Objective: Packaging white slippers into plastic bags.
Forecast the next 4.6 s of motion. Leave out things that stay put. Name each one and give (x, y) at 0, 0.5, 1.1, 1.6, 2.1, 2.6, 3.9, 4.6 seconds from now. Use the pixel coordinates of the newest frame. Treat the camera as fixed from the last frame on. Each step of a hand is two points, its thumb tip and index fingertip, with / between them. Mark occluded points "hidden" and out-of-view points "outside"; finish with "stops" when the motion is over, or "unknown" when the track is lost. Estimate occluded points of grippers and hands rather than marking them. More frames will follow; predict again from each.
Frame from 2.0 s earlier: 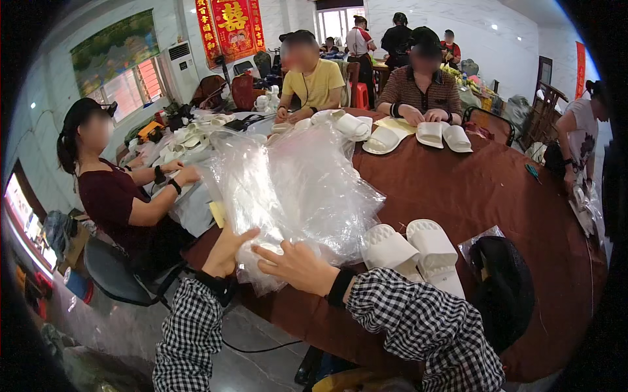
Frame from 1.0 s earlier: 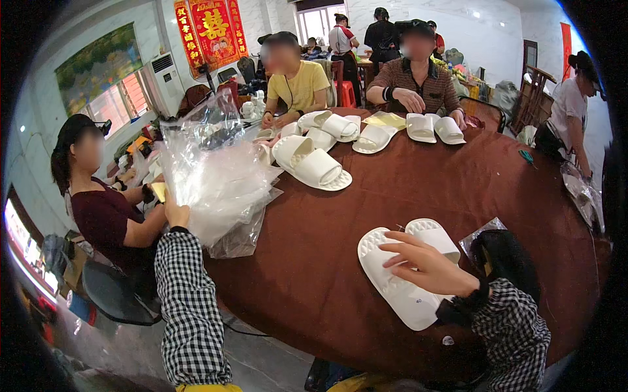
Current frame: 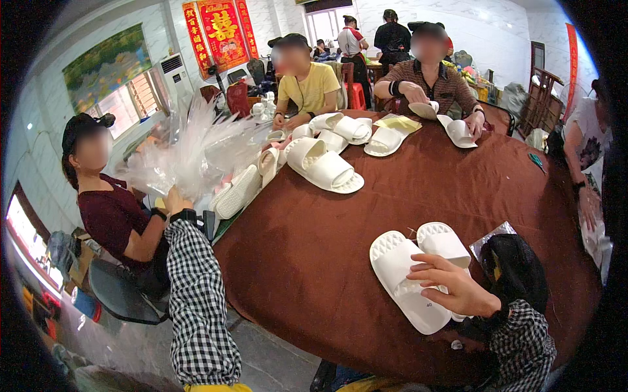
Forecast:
bundle of clear plastic bags: (191, 157) (215, 181) (219, 177) (209, 175) (209, 175) (209, 175) hidden hidden
yellow size sticker sheets: (161, 204) (188, 225) (190, 228) (195, 203) (352, 188) (418, 207) (433, 216) (425, 204)
pair of white slippers: (420, 274) (420, 274) (420, 274) (420, 274) (454, 279) (446, 280) (441, 292) (443, 281)
left hand: (184, 197)/(177, 184) (206, 216)/(199, 205) (209, 216)/(197, 201) (188, 193)/(194, 193) (359, 219)/(346, 189) (415, 271)/(417, 211) (436, 277)/(437, 222) (430, 264)/(428, 208)
right hand: (424, 295)/(410, 280) (423, 301)/(409, 285) (424, 306)/(410, 290) (432, 320)/(417, 301) (469, 285)/(463, 269) (461, 282)/(460, 261) (479, 277)/(471, 264) (459, 297)/(456, 286)

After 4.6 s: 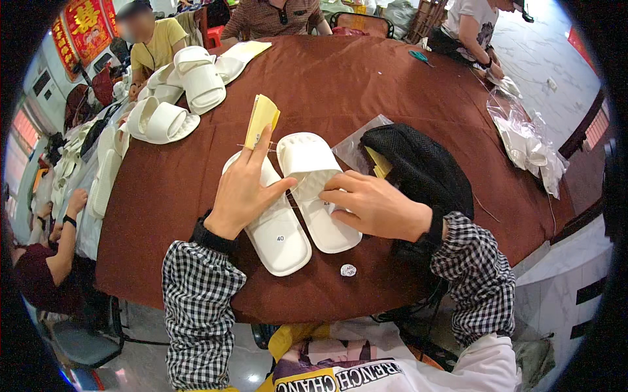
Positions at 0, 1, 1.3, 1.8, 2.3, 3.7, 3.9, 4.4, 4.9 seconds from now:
yellow size sticker sheets: (261, 121) (268, 128) (269, 126) (292, 126) (287, 126) (289, 129) (272, 112) (296, 130) (263, 140)
pair of white slippers: (294, 201) (300, 207) (299, 204) (297, 205) (294, 205) (298, 206) (304, 212) stops
pair of white slippers: (518, 142) (518, 142) (518, 142) (518, 142) (518, 142) (477, 173) (474, 162) (498, 92) (391, 169)
clear plastic bag: (515, 135) (515, 135) (515, 135) (515, 135) (515, 135) (466, 155) (463, 148) (490, 83) (377, 167)
left hand: (291, 184)/(266, 124) (284, 191)/(270, 130) (285, 190)/(272, 128) (291, 195)/(294, 129) (290, 195)/(292, 127) (292, 197)/(291, 132) (275, 164)/(274, 120) (280, 144)/(297, 136) (258, 141)/(268, 137)
right hand: (340, 213)/(330, 201) (339, 220)/(332, 209) (340, 217)/(333, 210) (329, 211)/(331, 206) (460, 154)/(457, 149) (506, 182)/(507, 197) (510, 162)/(509, 161) (524, 43)/(519, 45) (457, 107)/(454, 115)

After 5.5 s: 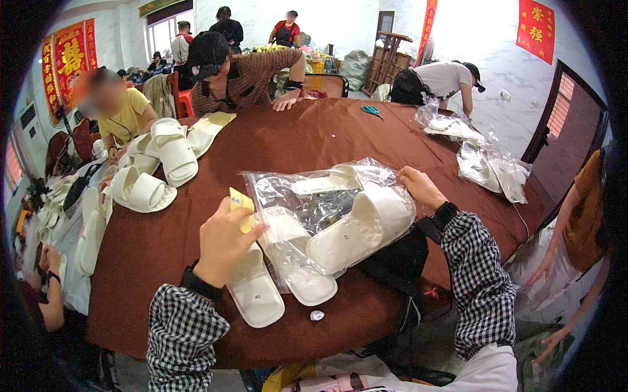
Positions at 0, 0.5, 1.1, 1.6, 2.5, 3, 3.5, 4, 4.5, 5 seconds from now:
yellow size sticker sheets: (241, 208) (271, 201) (325, 187) (309, 192) (272, 201) (259, 203) (248, 190) (255, 201) (273, 204) (205, 218)
pair of white slippers: (355, 211) (355, 211) (361, 208) (381, 204) (323, 220) (299, 228) (293, 215) (298, 227) (311, 224) (297, 251)
clear plastic bag: (329, 218) (335, 209) (333, 213) (369, 199) (369, 201) (415, 164) (457, 188) (453, 199) (451, 204) (451, 204)
left hand: (262, 227)/(249, 217) (289, 223)/(281, 209) (334, 226)/(332, 186) (424, 189)/(411, 179) (284, 226)/(292, 216) (262, 225)/(264, 225) (261, 208)/(268, 200) (265, 221)/(274, 215) (285, 224)/(290, 223) (216, 238)/(222, 215)
right hand: (400, 177)/(399, 176) (397, 175)/(394, 172) (383, 176)/(378, 173) (375, 149)/(374, 148) (434, 158)/(427, 147) (476, 143)/(469, 128) (487, 220)/(495, 208) (471, 229)/(478, 213) (490, 173)/(482, 167) (359, 231)/(352, 200)

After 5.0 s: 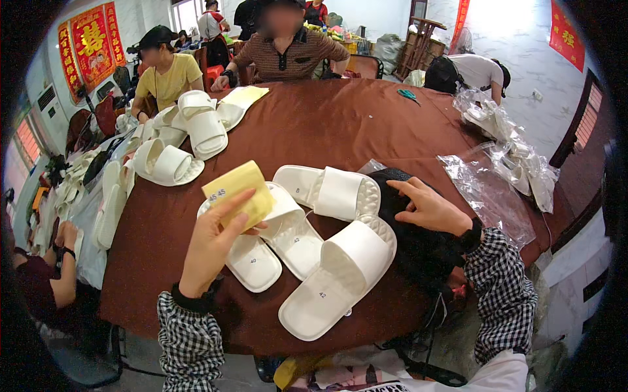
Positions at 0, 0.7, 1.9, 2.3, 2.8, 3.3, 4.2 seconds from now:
yellow size sticker sheets: (238, 194) (253, 191) (132, 226) (115, 207) (225, 193) (228, 204) (258, 170)
pair of white slippers: (265, 235) (258, 235) (121, 221) (114, 214) stops
pair of white slippers: (334, 235) (332, 228) (303, 224) (302, 230) (288, 239) (296, 237) (308, 238)
left hand: (249, 215)/(256, 192) (258, 227)/(258, 196) (146, 243)/(137, 228) (130, 227)/(118, 203) (242, 233)/(236, 190) (249, 233)/(242, 214) (282, 201)/(271, 165)
right hand: (395, 220)/(391, 186) (347, 232)/(356, 201) (345, 217)/(333, 198) (343, 220)/(331, 211) (320, 209)/(320, 188) (335, 220)/(324, 192) (339, 239)/(338, 237)

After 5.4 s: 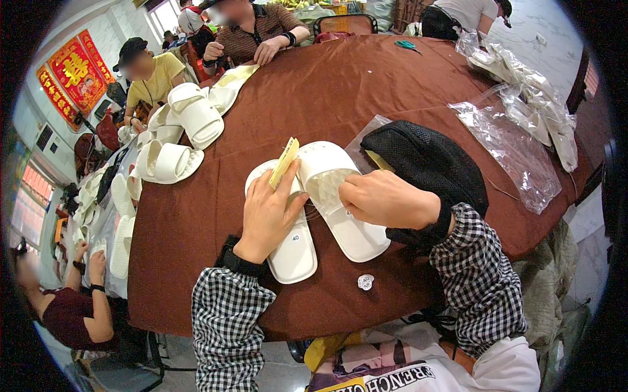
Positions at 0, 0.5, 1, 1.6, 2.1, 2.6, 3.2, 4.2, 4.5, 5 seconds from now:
yellow size sticker sheets: (285, 162) (264, 158) (268, 159) stops
pair of white slippers: (314, 211) (302, 217) (293, 220) (298, 216) (301, 215) (305, 215) (306, 214) (318, 212) (305, 215) (307, 214)
left hand: (303, 197)/(295, 162) (289, 185)/(279, 156) (292, 187)/(284, 157) stops
right hand: (355, 204)/(359, 196) (308, 227)/(312, 221) (307, 229)/(312, 223) (302, 225)/(308, 218) (303, 228)/(306, 218) (306, 231)/(310, 219) (307, 235)/(310, 225) (323, 241)/(308, 230) (333, 249)/(309, 238) (339, 247)/(311, 236)

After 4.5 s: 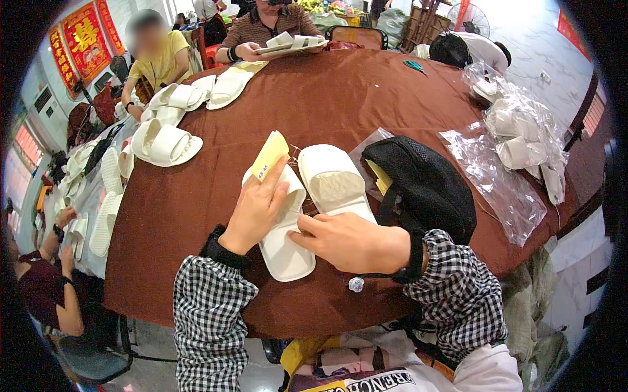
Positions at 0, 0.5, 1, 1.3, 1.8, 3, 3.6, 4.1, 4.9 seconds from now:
yellow size sticker sheets: (270, 156) (271, 155) (271, 157) (255, 152) (219, 166) (189, 219) (99, 223) (148, 158) (207, 179)
pair of white slippers: (307, 211) (309, 210) (312, 209) (315, 211) (300, 210) (201, 187) (103, 214) stops
bagged pair of white slippers: (516, 139) (516, 139) (516, 139) (516, 139) (516, 139) (504, 144) (518, 124) (352, 92) (256, 208)
left hand: (287, 184)/(284, 157) (287, 184)/(284, 158) (290, 188)/(284, 158) (281, 193)/(271, 152) (248, 197)/(232, 165) (202, 237)/(196, 205) (103, 234)/(97, 213) (172, 165)/(161, 147) (230, 207)/(213, 187)
right hand: (324, 249)/(301, 236) (330, 248)/(304, 235) (329, 251)/(304, 237) (352, 181)/(353, 174) (337, 193)/(333, 155) (513, 150)/(517, 150) (523, 119)/(525, 125) (422, 93)/(421, 86) (330, 201)/(326, 195)

